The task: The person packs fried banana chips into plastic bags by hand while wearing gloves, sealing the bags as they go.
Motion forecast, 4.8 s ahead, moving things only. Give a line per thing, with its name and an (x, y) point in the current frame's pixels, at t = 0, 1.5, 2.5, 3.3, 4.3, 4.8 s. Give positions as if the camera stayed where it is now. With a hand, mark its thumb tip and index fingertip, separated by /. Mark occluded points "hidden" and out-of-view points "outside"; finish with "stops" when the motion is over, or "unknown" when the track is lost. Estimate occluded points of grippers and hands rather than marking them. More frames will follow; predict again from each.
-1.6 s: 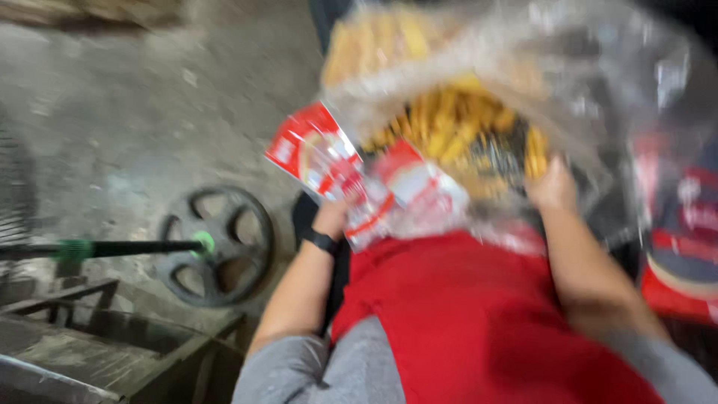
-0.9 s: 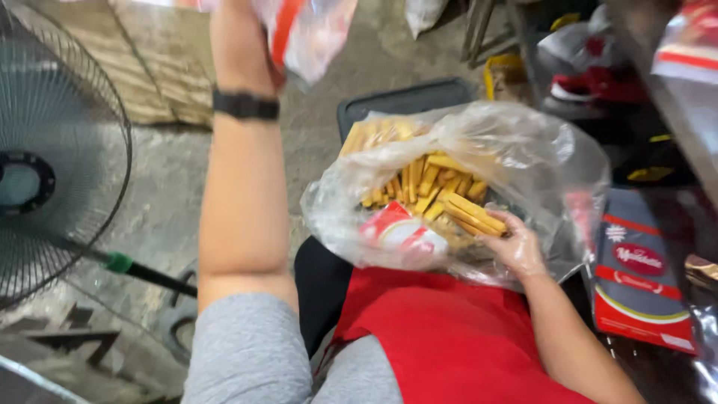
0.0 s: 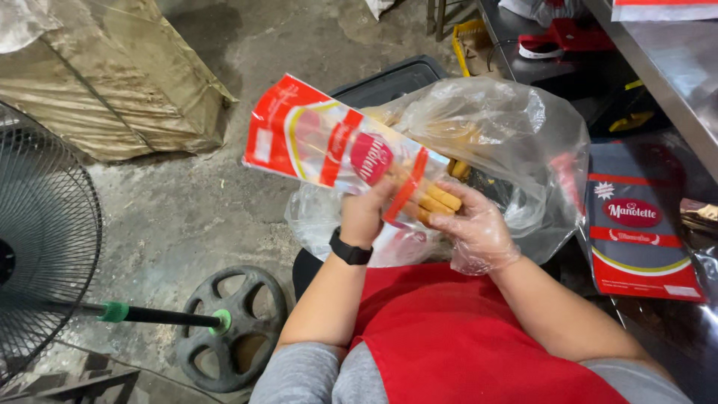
red and clear Manolette pouch: (342, 146) (314, 205) (334, 221) (334, 227) (335, 221) (337, 219)
bunch of yellow fried sticks: (424, 198) (312, 203) (330, 213) (328, 217) (331, 214) (332, 209)
bunch of yellow fried sticks: hidden hidden (467, 183) (456, 168) (476, 187) (464, 200)
left hand: (391, 184)/(388, 163) (299, 206)/(313, 194) (327, 224)/(340, 215) (329, 226)/(340, 219) (330, 222)/(341, 216) (331, 221)/(343, 214)
right hand: (436, 218)/(435, 184) (437, 238)/(433, 228) (474, 206)/(477, 173) (452, 182)/(470, 156) (496, 203)/(497, 188) (471, 215)/(475, 195)

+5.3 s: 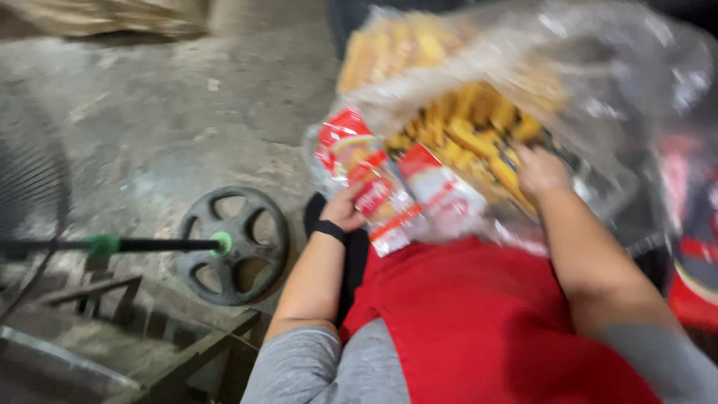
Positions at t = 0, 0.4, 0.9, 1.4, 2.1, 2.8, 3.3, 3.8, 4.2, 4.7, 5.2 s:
red and clear Manolette pouch: (367, 180) (379, 180) (378, 183) (379, 184) (360, 182) (361, 140) (400, 153) (416, 157) (412, 156) (405, 169) (388, 176)
bunch of yellow fried sticks: (361, 168) (370, 166) (367, 168) (369, 170) (352, 176) (345, 144) (370, 144) (388, 161) (392, 161) (386, 173) (365, 173)
bunch of yellow fried sticks: (510, 177) (548, 177) (520, 182) (512, 184) (508, 178) (499, 177) (522, 182) (519, 182) (517, 188) (519, 195) (511, 196)
left hand: (361, 181)/(374, 175) (368, 179)/(380, 170) (368, 182)/(380, 174) (367, 182)/(379, 174) (352, 180)/(362, 165) (348, 150)/(355, 129) (387, 168)/(389, 136) (416, 198)/(407, 162) (421, 192)/(408, 160) (396, 203)/(385, 161) (378, 200)/(367, 158)
right hand: (527, 168)/(518, 145) (564, 157)/(588, 154) (540, 175)/(548, 180) (519, 203)/(535, 173) (517, 201)/(537, 165) (543, 197)/(540, 170) (557, 196)/(559, 178) (550, 191)/(535, 166) (546, 200)/(535, 169) (554, 204)/(532, 169) (541, 217)/(520, 173)

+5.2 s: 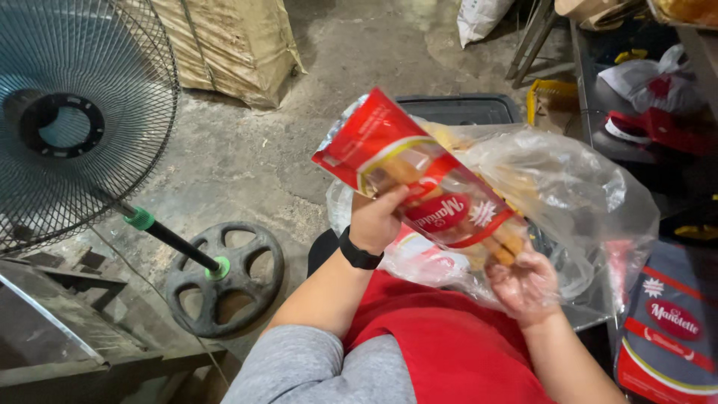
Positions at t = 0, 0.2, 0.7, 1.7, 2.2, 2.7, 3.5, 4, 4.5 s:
red and clear Manolette pouch: (417, 177) (422, 176) (421, 189) (444, 189) (442, 191) (519, 160) (629, 130) (522, 217) (491, 214)
bunch of yellow fried sticks: (402, 171) (404, 172) (408, 183) (432, 190) (422, 191) (487, 179) (586, 164) hidden hidden
bunch of yellow fried sticks: (500, 238) (501, 242) (500, 248) (505, 242) (493, 228) (540, 159) (631, 134) hidden hidden
left hand: (406, 192)/(405, 162) (410, 200)/(408, 161) (409, 194)/(407, 164) (437, 208)/(435, 182) (437, 210)/(436, 193) (419, 194)/(389, 172) (413, 193)/(376, 159) (472, 267)/(469, 195) (438, 255)/(439, 228)
right hand: (522, 258)/(510, 222) (521, 257)/(508, 223) (521, 264)/(508, 232) (523, 239)/(522, 215) (527, 234)/(515, 218) (599, 130)/(604, 126) (701, 69)/(702, 71) (578, 221)/(575, 200) (615, 261)/(637, 222)

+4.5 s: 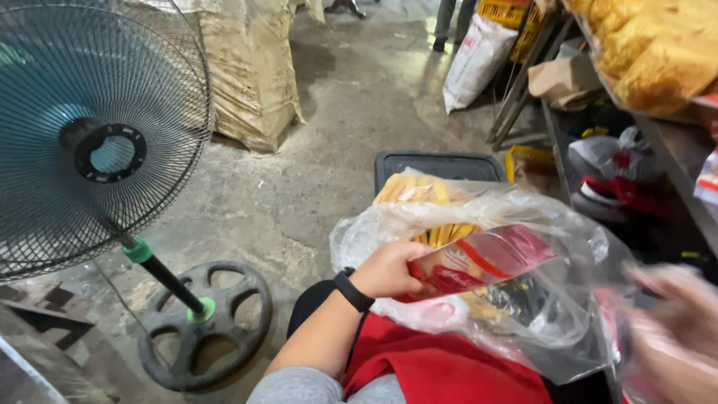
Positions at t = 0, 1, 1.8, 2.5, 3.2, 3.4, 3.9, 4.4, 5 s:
red and clear Manolette pouch: (482, 260) (461, 306) (446, 310) (447, 312) (448, 319) (447, 321) (452, 325) (456, 328) (457, 332)
left hand: (433, 297)/(434, 272) (438, 305)/(444, 295) (437, 289)/(435, 291) (442, 295)/(445, 302) (447, 305)/(452, 307) (448, 307)/(451, 310) (454, 312)/(457, 312) (459, 315)/(456, 314) (470, 312)/(468, 314)
right hand: (595, 307)/(610, 272) (518, 331)/(511, 310) (490, 339)/(492, 335) (485, 336)/(491, 331) (483, 338)/(480, 333) (481, 340)/(477, 327) (473, 336)/(470, 328) (470, 336)/(469, 327) (469, 326)/(470, 328)

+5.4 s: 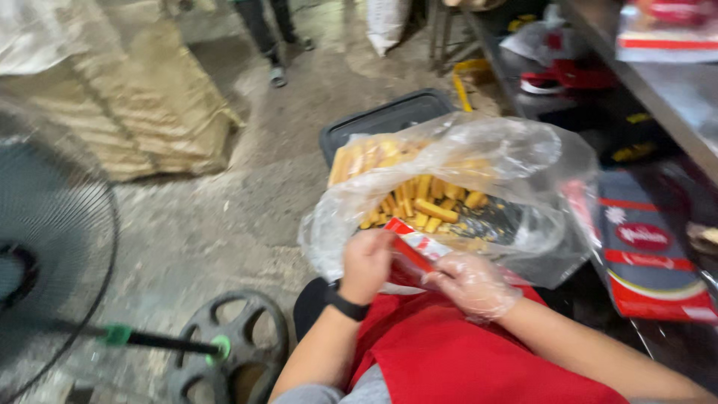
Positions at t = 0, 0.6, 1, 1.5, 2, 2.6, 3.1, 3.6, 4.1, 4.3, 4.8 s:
red and clear Manolette pouch: (411, 263) (597, 111) hidden hidden hidden hidden hidden hidden hidden hidden hidden
red and clear Manolette pouch: (417, 238) (417, 238) (417, 238) (417, 238) (417, 238) (393, 257) (395, 258) (388, 257) (400, 242) (434, 245) (435, 279)
large clear plastic bag of fried sticks: (449, 202) (449, 202) (449, 202) (449, 202) (449, 202) (418, 208) (435, 205) (431, 206) stops
left hand: (387, 238)/(390, 237) (352, 226)/(339, 201) (360, 229)/(346, 203) (374, 232)/(360, 205) (390, 235)/(393, 223) (403, 284)/(397, 285) (402, 285)/(404, 267) (388, 287)/(389, 285) (376, 250)/(375, 248) (407, 258)/(409, 253) (413, 270)/(413, 263)
right hand: (429, 280)/(439, 280) (685, 117)/(658, 98) outside outside (563, 208)/(570, 187) (462, 266)/(463, 244) (457, 296)/(461, 296) (456, 295)/(463, 294) (459, 288)/(461, 268) (460, 255)/(469, 218) (473, 266)/(471, 266)

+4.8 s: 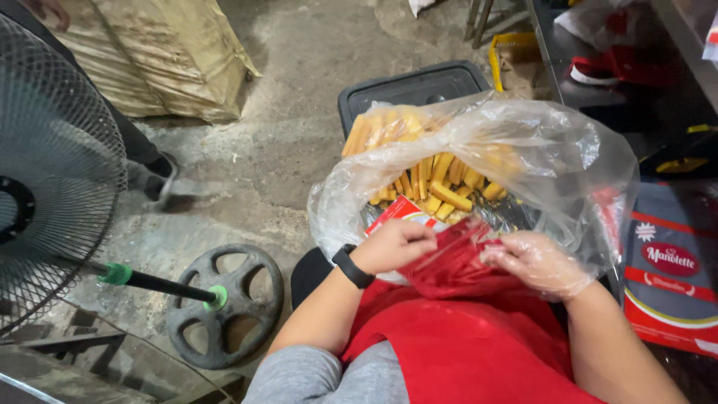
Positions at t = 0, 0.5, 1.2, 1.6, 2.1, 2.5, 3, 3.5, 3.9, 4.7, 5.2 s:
red and clear Manolette pouch: (458, 260) (484, 256) (482, 235) (468, 242) (452, 189) (446, 207) (479, 255) (489, 213) (482, 206) (388, 181) (342, 209)
large clear plastic bag of fried sticks: (471, 191) (471, 191) (471, 191) (471, 191) (471, 191) (471, 191) (471, 191) (471, 191) (471, 191) (471, 191) (473, 165)
left hand: (433, 247)/(434, 240) (446, 247)/(442, 248) (459, 250)/(450, 255) (455, 257)/(445, 261) (452, 253)/(449, 252) (460, 249)/(452, 254) (443, 240)/(465, 240) (415, 208)/(402, 216) (409, 196)/(404, 193) (406, 221)/(400, 193) (360, 240)/(361, 234)
right hand: (494, 254)/(491, 253) (460, 254)/(462, 244) (461, 263)/(464, 260) (479, 240)/(485, 233) (439, 254)/(447, 245) (439, 271)/(452, 255) (532, 300)/(485, 236) (565, 212)/(551, 213) (559, 211)/(542, 207) (452, 221)/(441, 203) (504, 162)/(513, 156)

